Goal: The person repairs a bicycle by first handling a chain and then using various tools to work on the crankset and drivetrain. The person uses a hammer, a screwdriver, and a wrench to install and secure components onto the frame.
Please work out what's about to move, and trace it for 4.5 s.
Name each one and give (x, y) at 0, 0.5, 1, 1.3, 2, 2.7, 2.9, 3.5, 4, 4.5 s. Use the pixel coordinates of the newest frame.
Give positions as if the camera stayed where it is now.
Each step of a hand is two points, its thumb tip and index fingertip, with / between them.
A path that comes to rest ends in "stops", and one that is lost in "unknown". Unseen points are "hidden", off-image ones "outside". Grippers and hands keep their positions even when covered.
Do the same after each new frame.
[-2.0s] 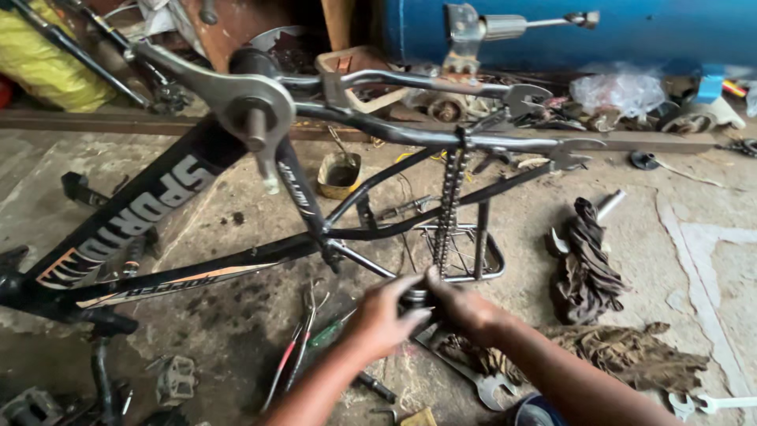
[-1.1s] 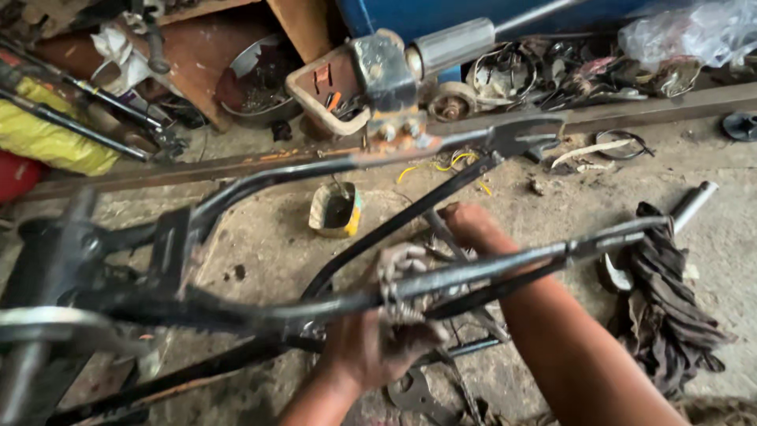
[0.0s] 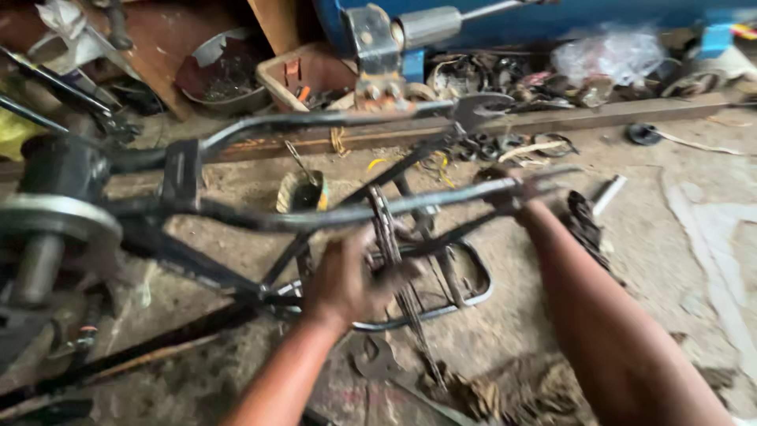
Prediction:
dark grey rag: (587, 231) (587, 231) (587, 231) (587, 231) (699, 256) (740, 259) stops
round grease tub lid: hidden hidden hidden hidden outside outside outside outside outside (660, 340)
dark blue grease tub: outside outside outside outside outside outside outside outside outside (638, 345)
left hand: (412, 274)/(378, 218) (398, 271)/(355, 222) (419, 303)/(393, 261) (413, 309)/(380, 266) (418, 294)/(369, 241) (413, 311)/(367, 247) (407, 322)/(363, 238) outside/(477, 424) outside outside
right hand: (479, 184)/(486, 183) (495, 238)/(506, 220) (425, 219)/(435, 209) (482, 177)/(502, 157) (606, 312)/(614, 271) outside/(624, 401) outside outside outside (627, 360)/(640, 342)

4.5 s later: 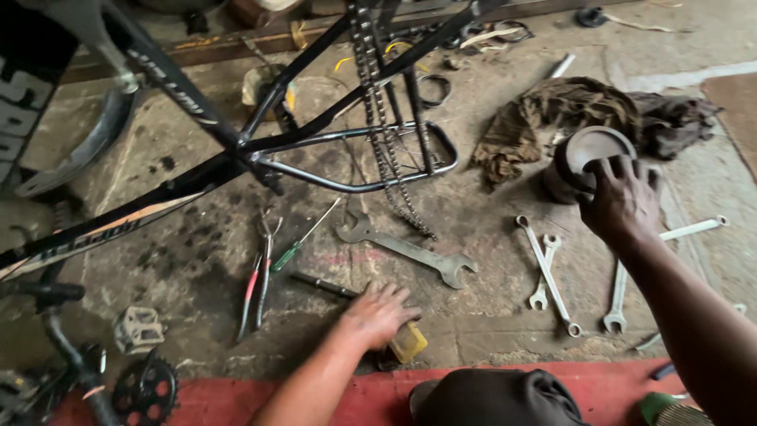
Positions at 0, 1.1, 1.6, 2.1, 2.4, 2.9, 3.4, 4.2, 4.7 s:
small yellow plastic box: (406, 341) (455, 271) (503, 163) (510, 180) (510, 180) hidden hidden hidden hidden
dark steel axle spindle: (325, 285) (325, 285) (325, 285) (344, 292) (304, 237) (158, 329) outside outside outside
left hand: (397, 331)/(424, 299) (432, 287)/(439, 244) (337, 275)/(346, 259) (318, 291)/(329, 273) (296, 245)/(293, 237) (124, 268)/(160, 228) outside (127, 384)/(107, 392) (119, 378)/(109, 378)
right hand: (574, 192)/(584, 174) (462, 293)/(453, 260) (502, 185)/(515, 174) (383, 324)/(364, 328) (373, 248)/(362, 230) (222, 225)/(240, 208) outside/(36, 267) (91, 319)/(89, 287) (123, 359)/(98, 333)

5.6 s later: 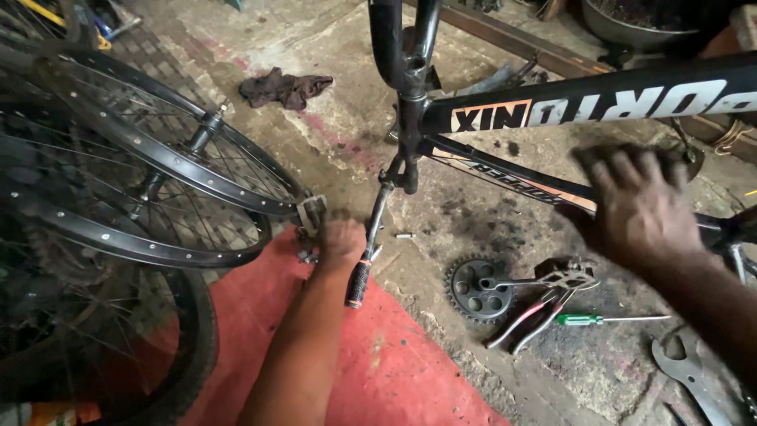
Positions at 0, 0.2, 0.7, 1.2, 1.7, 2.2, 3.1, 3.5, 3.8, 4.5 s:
chainring crank with pedal: (483, 289) (483, 289) (483, 289) (483, 289) (483, 289) (483, 289) (675, 205) outside outside outside
crank arm with grey reflector pedal: (313, 214) (306, 224) (415, 267) (430, 305) stops
left hand: (358, 228)/(353, 229) (355, 227)/(349, 224) (411, 272)/(408, 275) (390, 245)/(386, 248) (403, 235)/(400, 236) (402, 242)/(406, 230) outside/(729, 41) outside outside outside
right hand: (571, 207)/(590, 157) (583, 203)/(608, 185) (590, 203)/(615, 206) (588, 209)/(608, 197) (595, 215)/(612, 203) (602, 274)/(583, 227) (646, 227)/(684, 201) outside outside outside

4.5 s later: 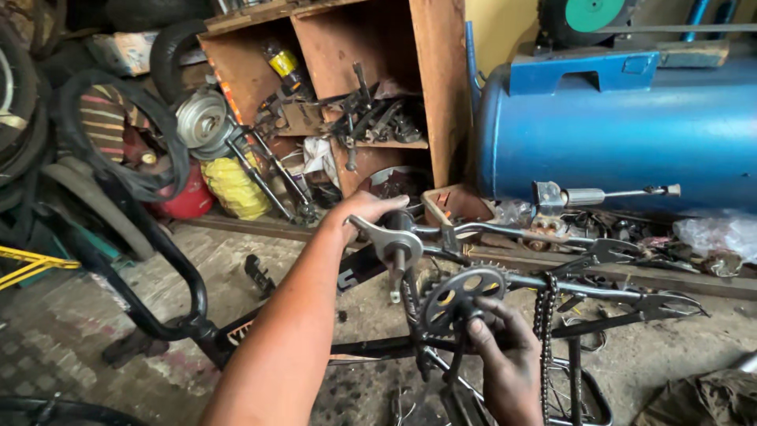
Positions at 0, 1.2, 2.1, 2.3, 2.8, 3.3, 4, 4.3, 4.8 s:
chainring crank with pedal: (465, 302) (408, 277) (404, 261) stops
small silver cotter pin: hidden hidden hidden hidden (336, 319) (389, 319) (388, 316) (382, 320) (377, 325)
left hand: (407, 198)/(395, 201) (328, 244)/(334, 250) (305, 295)/(356, 269) (301, 286)/(317, 262) (357, 291)/(362, 297) (389, 292)/(387, 295) (395, 296)/(404, 298) (392, 296)/(402, 297) (385, 295)/(387, 312)
right hand: (477, 324)/(482, 301) (410, 301)/(417, 281) (344, 340)/(343, 311) (327, 333)/(323, 307) (383, 293)/(380, 294) (421, 291)/(410, 297) (418, 299)/(411, 293) (415, 300)/(406, 294) (411, 305)/(401, 297)

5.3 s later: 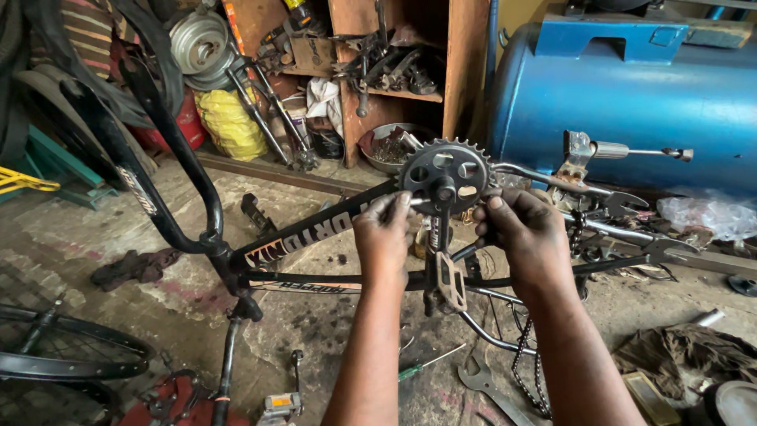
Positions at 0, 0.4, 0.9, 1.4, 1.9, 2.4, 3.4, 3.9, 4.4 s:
left hand: (410, 194)/(412, 196) (414, 196)/(418, 192) (412, 194)/(411, 203) (412, 188)/(412, 205) (420, 193)/(423, 210) (416, 176)/(416, 195) (435, 205)/(434, 214) (413, 194)/(416, 199) (463, 209)/(425, 200)
right hand: (492, 200)/(483, 202) (482, 203)/(472, 200) (466, 215)/(456, 207) (442, 228)/(443, 225) (465, 221)/(472, 212) (435, 228)/(444, 226) (501, 185)/(504, 179) (486, 196)/(481, 184) (481, 197)/(474, 177)

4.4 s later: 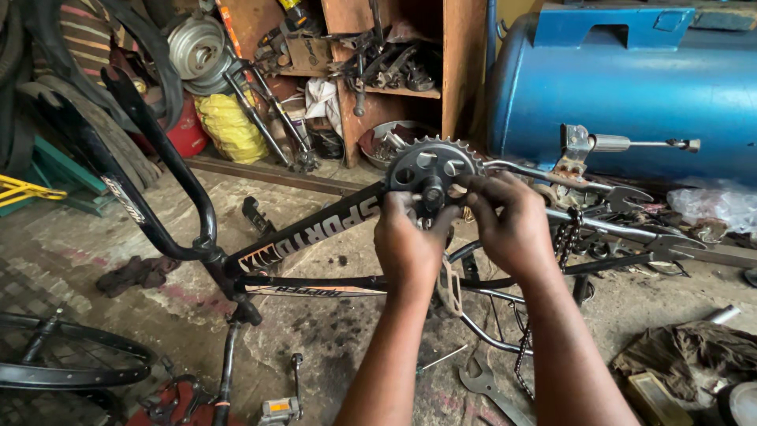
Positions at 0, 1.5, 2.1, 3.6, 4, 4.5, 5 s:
chainring crank with pedal: (432, 178) (423, 186) hidden (441, 202) (438, 206) (433, 212) (415, 209)
left hand: (455, 209)/(415, 201) (560, 246)/(575, 253) (569, 265)/(576, 258) (463, 257)/(455, 267) (437, 247)/(433, 264) (445, 255)/(426, 273) (438, 258)/(420, 272)
right hand: (471, 196)/(463, 176) (629, 212)/(615, 207) outside/(734, 224) outside outside outside (659, 370)/(663, 369)

